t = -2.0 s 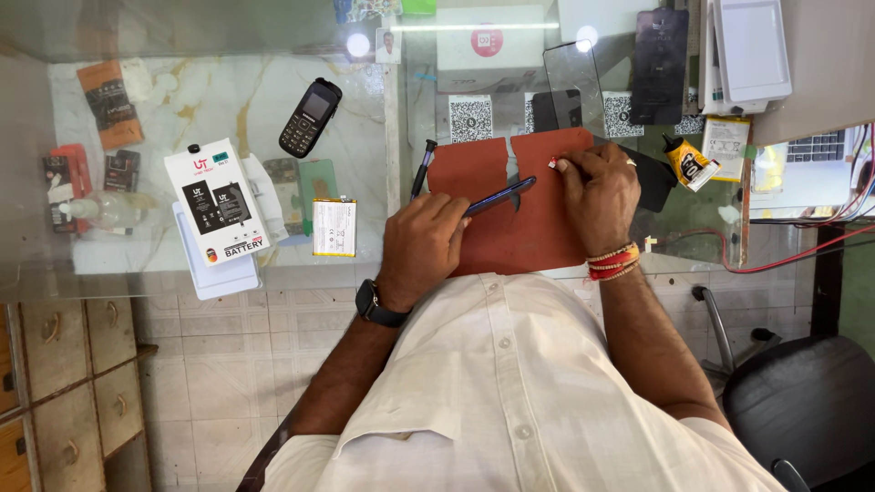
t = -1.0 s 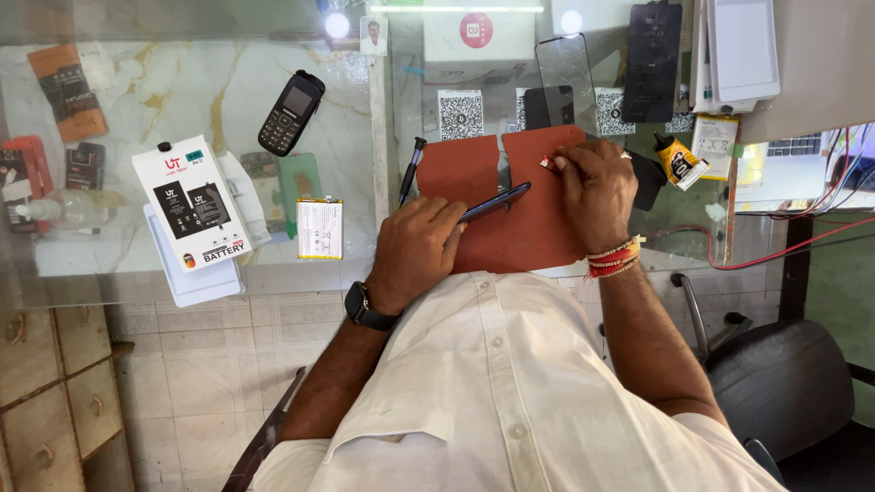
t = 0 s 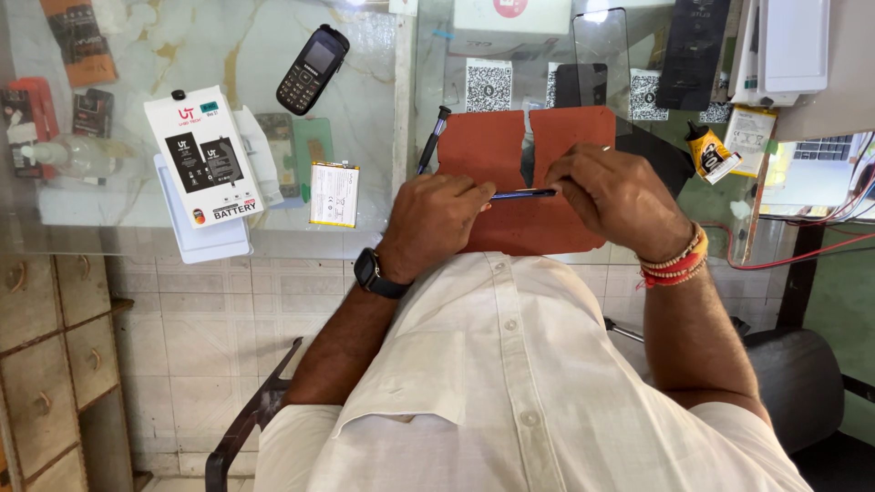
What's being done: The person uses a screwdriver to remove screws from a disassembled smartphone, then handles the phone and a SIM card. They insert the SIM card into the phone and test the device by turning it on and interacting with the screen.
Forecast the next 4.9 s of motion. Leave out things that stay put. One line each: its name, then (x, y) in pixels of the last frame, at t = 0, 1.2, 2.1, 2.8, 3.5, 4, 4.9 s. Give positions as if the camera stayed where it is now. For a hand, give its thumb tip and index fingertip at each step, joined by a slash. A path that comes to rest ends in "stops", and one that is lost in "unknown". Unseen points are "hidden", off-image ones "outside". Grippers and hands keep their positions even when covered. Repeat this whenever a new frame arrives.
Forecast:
blue smartphone: (509, 195) (523, 189) (528, 188) (536, 149) (746, 102) (635, 179) (657, 160)
tiny white scrap: hidden hidden hidden hidden (355, 161) (410, 131) outside
left hand: (487, 204)/(490, 192) (516, 189)/(508, 193) (518, 192)/(514, 186) (521, 158)/(512, 136) (346, 160)/(341, 153) (414, 127)/(455, 92) outside
right hand: (559, 182)/(560, 175) (553, 193)/(545, 186) (548, 184)/(547, 184) (532, 185)/(549, 145) (697, 154)/(696, 136) (623, 224)/(618, 209) (643, 207)/(637, 185)

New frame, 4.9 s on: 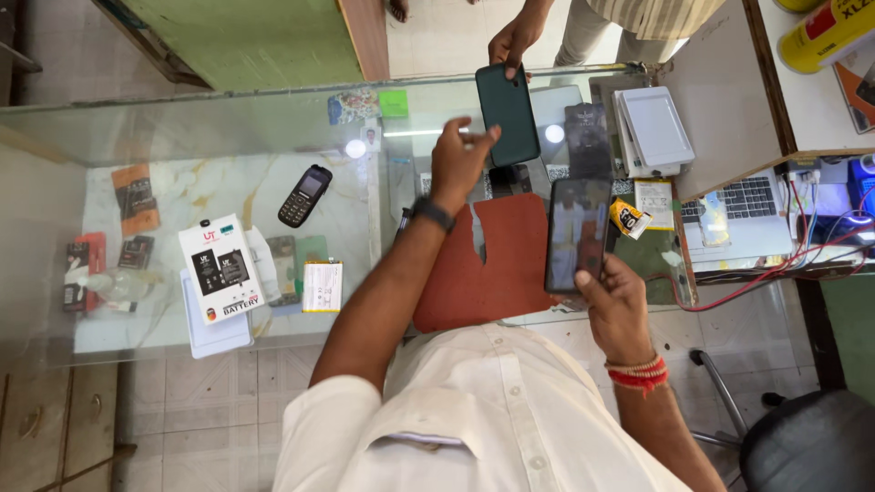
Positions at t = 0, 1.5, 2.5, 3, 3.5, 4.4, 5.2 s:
blue smartphone: (578, 236) (514, 245) (496, 251) (543, 171) stops
dark green phone case: (507, 115) (539, 232) (501, 252) (548, 170) hidden hidden hidden
small dark blue screwdriver: (399, 241) (399, 241) (399, 241) (399, 241) (399, 241) (383, 246) (364, 276)
tiny white scrap: (465, 130) hidden hidden (453, 249) hidden hidden hidden
left hand: (502, 125)/(473, 114) (459, 210)/(500, 215) (468, 231)/(477, 218) (454, 244)/(459, 228) (316, 296)/(304, 289) (293, 291)/(231, 267) (268, 297)/(189, 285)
right hand: (578, 274)/(570, 259) (544, 250)/(579, 223) (518, 277)/(554, 214) (529, 202)/(566, 171) (512, 186)/(539, 150) (384, 247)/(379, 243) (344, 302)/(355, 254)

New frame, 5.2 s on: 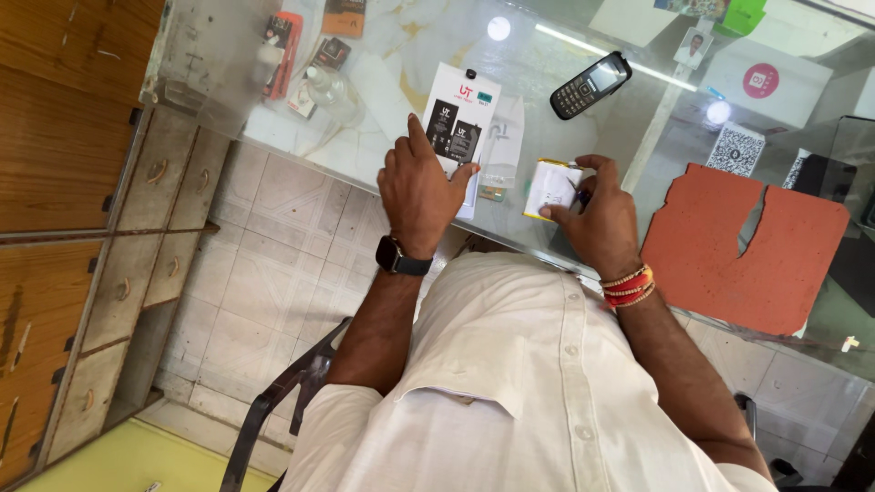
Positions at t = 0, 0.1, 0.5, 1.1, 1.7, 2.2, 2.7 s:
white and yellow phone battery: (552, 190) (546, 187) (522, 177) (532, 176) (609, 190) (617, 205) (820, 295)
white battery box with plastic tray: (457, 130) (458, 132) (479, 133) (465, 128) (441, 117) (443, 73) (445, 79)
small dark blue screwdriver: (582, 197) (583, 189) (551, 180) (557, 184) (661, 203) (661, 224) (842, 340)
left hand: (476, 170)/(408, 118) (479, 174)/(413, 122) (487, 175)/(439, 135) (472, 166)/(441, 131) (445, 151)/(417, 95) (440, 112)/(395, 50) (434, 132)/(415, 102)
right hand: (544, 212)/(583, 168) (544, 199)/(569, 168) (519, 186)/(536, 174) (528, 186)/(546, 170) (613, 195)/(627, 185) (626, 213)/(638, 202) (830, 307)/(826, 307)

